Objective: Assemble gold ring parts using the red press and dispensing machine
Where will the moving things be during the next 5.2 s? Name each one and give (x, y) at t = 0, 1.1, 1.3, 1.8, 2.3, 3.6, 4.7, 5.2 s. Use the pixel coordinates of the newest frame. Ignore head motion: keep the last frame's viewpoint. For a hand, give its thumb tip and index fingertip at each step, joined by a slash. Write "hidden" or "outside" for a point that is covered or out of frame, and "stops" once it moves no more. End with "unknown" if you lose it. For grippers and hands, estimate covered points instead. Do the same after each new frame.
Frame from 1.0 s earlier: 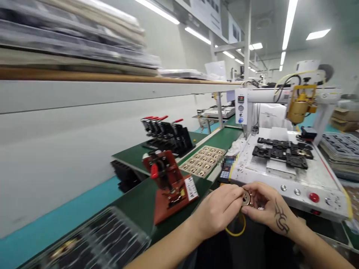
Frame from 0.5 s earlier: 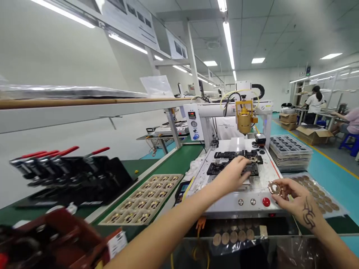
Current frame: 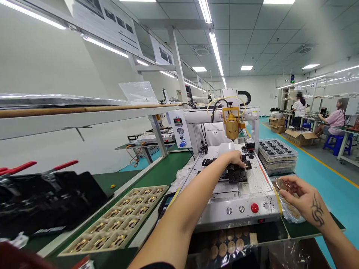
gold ring case: (280, 185) (243, 161) (242, 161) (240, 157) stops
gold ring case: hidden (189, 199) (185, 213) (202, 248) (203, 261) (207, 267) (211, 265) (217, 267)
left hand: (246, 169)/(241, 166) (193, 209)/(197, 197) (192, 222)/(195, 207) (208, 258)/(206, 236) outside/(207, 250) outside/(213, 258) outside/(216, 259) outside/(221, 257)
right hand: (278, 190)/(278, 180) (240, 167)/(243, 167) (239, 166)/(243, 166) (228, 237)/(224, 224) (216, 262)/(211, 249) (218, 266)/(215, 254) (233, 250)/(226, 241) (257, 228)/(257, 227)

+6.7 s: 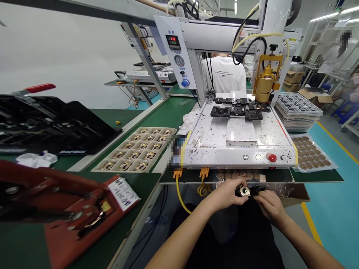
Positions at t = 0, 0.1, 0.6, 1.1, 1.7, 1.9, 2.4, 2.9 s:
gold ring case: (245, 191) (246, 189) (241, 191) (237, 201) (239, 204) (239, 205) (239, 203) (237, 196)
brown round disc: hidden hidden (258, 190) (252, 199) (240, 205) (239, 206) (239, 205) (237, 198)
left hand: (246, 200)/(248, 190) (248, 197)/(249, 187) (249, 201)/(242, 186) (233, 199)/(239, 190) (234, 205)/(241, 192) (235, 206)/(241, 192) (240, 210)/(243, 194) (234, 205)/(232, 186)
right hand: (259, 198)/(253, 198) (264, 197)/(261, 198) (259, 189)/(255, 184) (253, 193)/(256, 201) (244, 200)/(248, 209) (244, 201)/(248, 209) (244, 202)/(248, 211) (240, 199)/(242, 202)

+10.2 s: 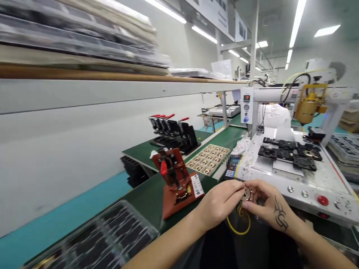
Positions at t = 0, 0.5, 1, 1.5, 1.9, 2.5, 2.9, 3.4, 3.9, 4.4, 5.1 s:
gold ring case: (308, 154) (308, 154) (303, 147) (296, 138) (272, 149) (260, 183) (279, 223) (279, 223) (289, 224) (276, 225) (277, 229)
gold ring case: (246, 194) (336, 179) outside (308, 148) (308, 150) (304, 145) stops
brown round disc: hidden hidden hidden hidden hidden hidden hidden hidden (308, 231) (293, 231) (291, 236)
left hand: (242, 199)/(252, 193) (305, 152)/(303, 147) (312, 155)/(307, 151) (301, 145)/(297, 142) (275, 158)/(274, 153) (262, 188)/(263, 180) (278, 234)/(284, 223) (279, 233)/(283, 225) (290, 233)/(291, 222) (278, 222)/(278, 217) (274, 223)/(279, 218)
right hand: (241, 204)/(240, 189) (333, 187)/(331, 176) (354, 173)/(353, 166) (304, 153)/(303, 150) (305, 153)/(303, 151) (342, 184)/(345, 185) (297, 218)/(293, 215) (289, 237)/(281, 235) (308, 227)/(305, 225) (294, 225)/(297, 235) (293, 229)/(298, 245)

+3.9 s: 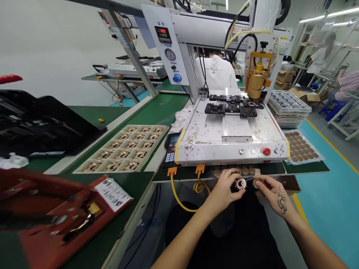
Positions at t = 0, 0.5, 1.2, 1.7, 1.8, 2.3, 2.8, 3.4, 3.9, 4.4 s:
gold ring case: (241, 184) (229, 195) (229, 200) (229, 201) (229, 201) (230, 199) (220, 196) (196, 206) (162, 190) (98, 208)
gold ring case: (83, 224) (83, 224) (83, 224) (83, 224) (83, 224) (83, 224) (83, 224) (83, 224) (83, 224) (75, 227)
brown round disc: (256, 183) (244, 191) (243, 198) (231, 202) (230, 203) (230, 201) (220, 197) (193, 193) (165, 189) hidden
left hand: (243, 190)/(243, 181) (230, 195)/(231, 185) (225, 199)/(231, 188) (226, 202)/(232, 188) (226, 203)/(232, 189) (230, 205)/(233, 191) (220, 202)/(218, 193) (194, 212)/(197, 206) unknown
right hand: (256, 181)/(253, 179) (245, 187)/(248, 191) (244, 192)/(249, 200) (234, 197)/(238, 205) (234, 197)/(238, 204) (234, 198)/(240, 201) (222, 196)/(227, 197) (208, 208)/(192, 200) (158, 202)/(157, 185) (102, 217)/(103, 205)

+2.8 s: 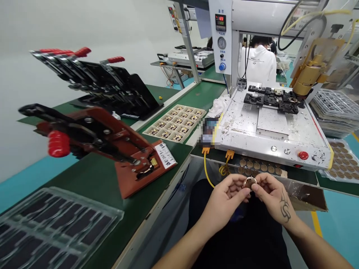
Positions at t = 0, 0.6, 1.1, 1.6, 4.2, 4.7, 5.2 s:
gold ring case: (250, 183) (231, 184) (205, 161) (160, 160) (137, 175) stops
gold ring case: (146, 171) (146, 171) (146, 171) (142, 170) outside hidden hidden
gold ring case: hidden outside outside outside outside (158, 185) (268, 147)
brown round disc: (250, 185) (228, 172) (207, 161) hidden hidden hidden hidden
red-handled press lever: (58, 143) (58, 143) (21, 143) (49, 144) stops
left hand: (250, 188)/(247, 180) (230, 188)/(231, 184) (56, 115)/(20, 151) (119, 179)/(114, 182) outside (108, 209)/(124, 208) (257, 144)/(270, 130)
right hand: (252, 184)/(254, 186) (238, 190)/(227, 177) (202, 170)/(202, 156) (162, 168)/(162, 160) unknown

